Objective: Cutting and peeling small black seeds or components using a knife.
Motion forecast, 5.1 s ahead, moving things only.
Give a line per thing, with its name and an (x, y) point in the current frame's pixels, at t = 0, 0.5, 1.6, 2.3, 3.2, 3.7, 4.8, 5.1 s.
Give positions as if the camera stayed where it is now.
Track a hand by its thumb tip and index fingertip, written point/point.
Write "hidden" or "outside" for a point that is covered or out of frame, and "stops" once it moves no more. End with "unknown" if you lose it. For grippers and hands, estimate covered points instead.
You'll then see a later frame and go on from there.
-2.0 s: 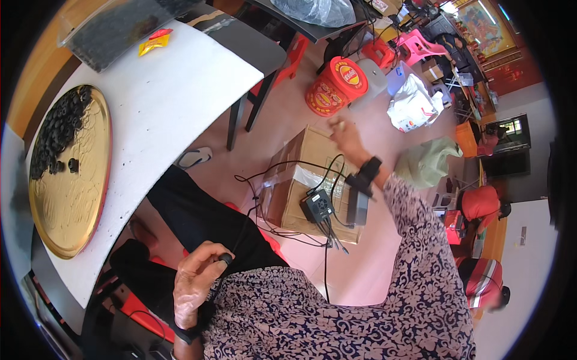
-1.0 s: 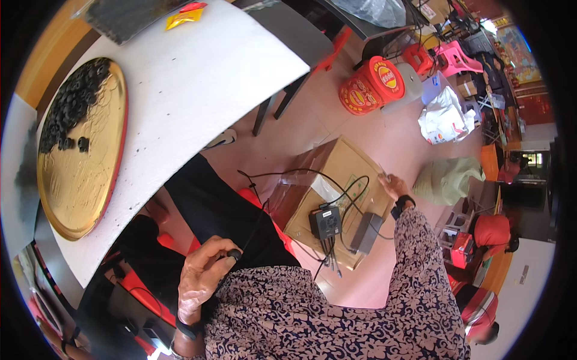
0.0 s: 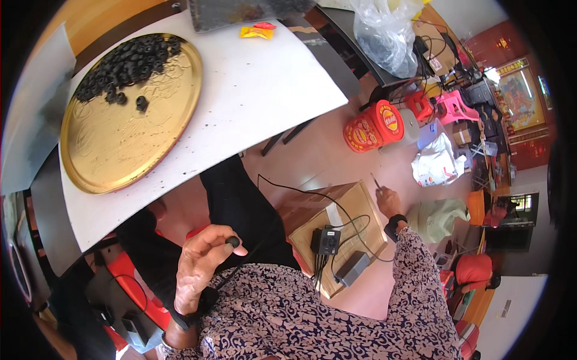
small knife with pale green handle: (377, 184) (214, 219) (194, 211) (197, 239) (195, 244) (198, 244) (216, 224) (213, 213)
small black component: (233, 242) (178, 245) (163, 237) (166, 242) (178, 242) (181, 241) (191, 243) (188, 242)
left hand: (228, 249)/(237, 242) (178, 252)/(183, 241) (165, 247)/(163, 231) (171, 250)/(167, 237) (180, 249)/(180, 236) (181, 248)/(183, 235) (191, 250)/(193, 234) (188, 249)/(191, 236)
right hand: (376, 192)/(379, 192) (205, 226)/(209, 223) (165, 230)/(165, 223) (194, 231)/(188, 228) (194, 237)/(197, 234) (197, 238)/(201, 235) (189, 247)/(200, 246) (191, 234)/(198, 247)

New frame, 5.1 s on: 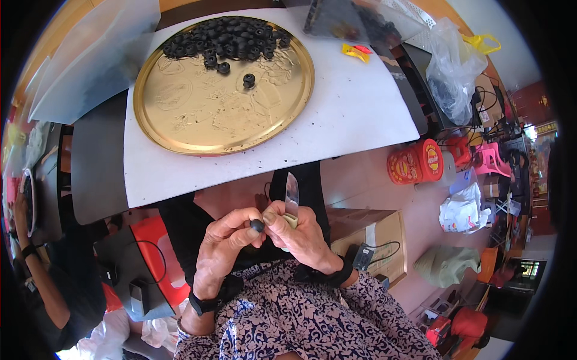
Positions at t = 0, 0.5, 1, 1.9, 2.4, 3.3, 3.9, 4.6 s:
small knife with pale green handle: (291, 203) (280, 207) (283, 202) outside (248, 46) (232, 217) (273, 180) (250, 222)
small black component: (249, 81) (249, 81) (249, 81) (249, 81) (249, 81) (224, 200) (236, 209) (237, 212)
left hand: (256, 232)/(262, 220) (248, 231)/(255, 221) (249, 228)/(254, 217) (226, 194)/(232, 179) (220, 199)/(228, 187) (221, 208)/(225, 195) (235, 215)/(239, 204) (233, 224)/(241, 209)
right hand: (266, 218)/(265, 232) (255, 223)/(259, 233) (256, 221)/(255, 230) outside (234, 62)/(247, 57) (241, 212)/(236, 192) (242, 207)/(248, 207) (261, 216)/(258, 206)

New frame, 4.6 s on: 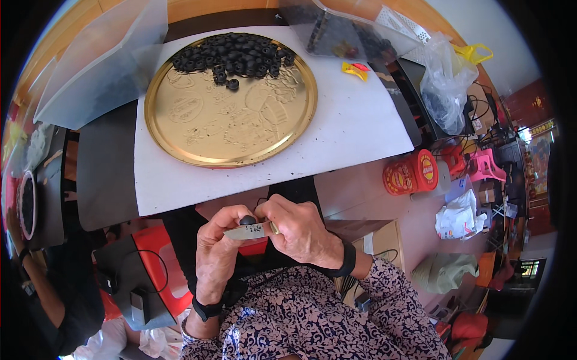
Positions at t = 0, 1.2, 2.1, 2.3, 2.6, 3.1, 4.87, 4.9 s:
small knife with pale green handle: (257, 230) (306, 203) (258, 124) outside (188, 14) (232, 88) (274, 234) (274, 234)
small black component: (247, 220) (296, 228) (236, 154) hidden hidden hidden hidden hidden
small black component: (233, 85) (233, 85) (233, 85) (233, 85) (233, 85) hidden (266, 226) (266, 226)
left hand: (244, 231)/(250, 218) (293, 236)/(300, 228) (225, 196)/(229, 171) (230, 203)/(229, 176) (233, 197)/(234, 172) (230, 198)/(233, 176) (260, 232)/(271, 225) (260, 232)/(271, 225)
right hand: (267, 225)/(265, 215) (308, 209)/(306, 208) (235, 152)/(239, 146) (140, 28)/(152, 48) (178, 37)/(192, 50) (243, 98)/(245, 84) (281, 230)/(284, 228) (281, 231)/(284, 228)

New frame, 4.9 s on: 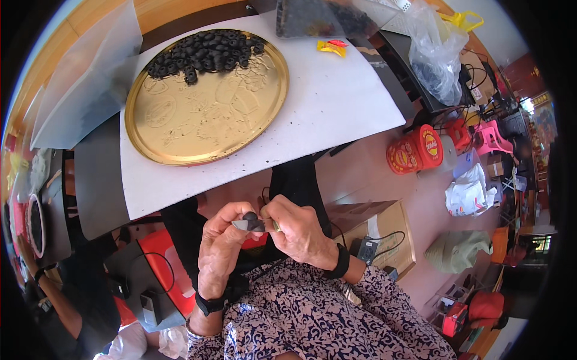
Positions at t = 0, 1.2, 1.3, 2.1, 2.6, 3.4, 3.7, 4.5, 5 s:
small knife with pale green handle: (261, 225) (289, 221) (286, 222) (269, 201) (243, 216) (236, 216) (236, 219) (223, 216) (98, 6)
small black component: (250, 218) (254, 225) (256, 225) (241, 222) (222, 215) (225, 212) (225, 214) (225, 201) hidden
left hand: (241, 224)/(255, 216) (249, 229)/(262, 221) (250, 229)/(262, 219) (238, 229)/(246, 215) (215, 225)/(222, 212) (221, 219)/(225, 208) (223, 220)/(226, 212) (210, 213)/(220, 195) (183, 177)/(186, 162)
right hand: (269, 222)/(271, 218) (263, 225)/(263, 216) (258, 228)/(260, 216) (243, 216)/(238, 217) (246, 219)/(238, 211) (245, 218)/(240, 212) (244, 222)/(241, 217) (227, 221)/(209, 196) (85, 35)/(106, 29)

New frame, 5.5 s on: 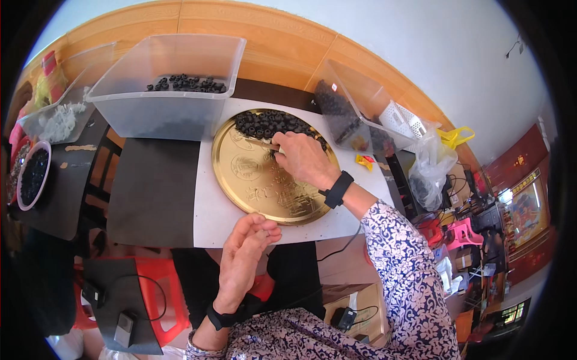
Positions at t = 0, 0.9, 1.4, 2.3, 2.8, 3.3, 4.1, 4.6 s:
small knife with pale green handle: (266, 145) (274, 266) (292, 280) (284, 279) (280, 282) (307, 269) (315, 257) (283, 76)
small black component: (277, 188) (278, 260) (279, 271) (290, 271) (285, 273) (289, 281) (264, 166) (249, 86)
left hand: (260, 233)/(265, 218) (270, 266)/(277, 258) (277, 278)/(283, 270) (283, 280)/(289, 271) (283, 279)/(284, 272) (284, 284)/(290, 280) (288, 278)/(292, 266) (259, 231)/(264, 230)
right hand: (279, 156)/(280, 147) (281, 272)/(283, 260) (292, 275)/(295, 274) (289, 276)/(295, 275) (287, 277)/(292, 274) (301, 267)/(301, 268) (286, 273)/(288, 268) (253, 73)/(255, 97)

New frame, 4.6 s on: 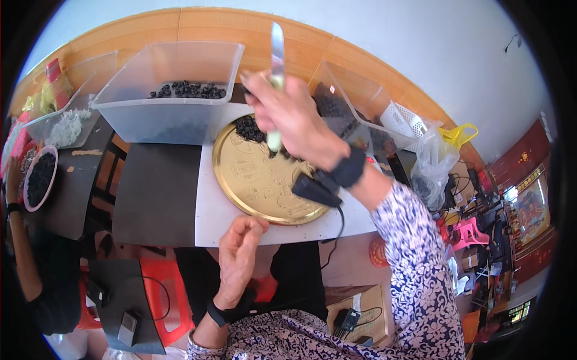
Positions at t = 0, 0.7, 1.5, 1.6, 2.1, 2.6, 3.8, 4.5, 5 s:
small knife with pale green handle: (277, 79) (268, 149) (288, 219) (298, 226) (314, 243) (314, 245) (294, 277) (292, 279) (330, 249)
small black component: (271, 154) (272, 150) (272, 237) (275, 240) (290, 249) (289, 257) (297, 269) stops
left hand: (258, 228)/(263, 227) (263, 232)/(266, 225) (273, 245)/(275, 233) (276, 248)/(277, 237) (288, 256)/(288, 247) (290, 263)/(289, 256) (295, 280)/(296, 266) (298, 279)/(296, 267) (297, 275)/(304, 270)
right hand: (248, 78)/(252, 99) (277, 157)/(278, 148) (278, 233)/(273, 232) (285, 240)/(282, 237) (298, 251)/(296, 252) (302, 253)/(293, 259) (300, 268)/(306, 265) (298, 270)/(303, 267) (310, 259)/(301, 255)

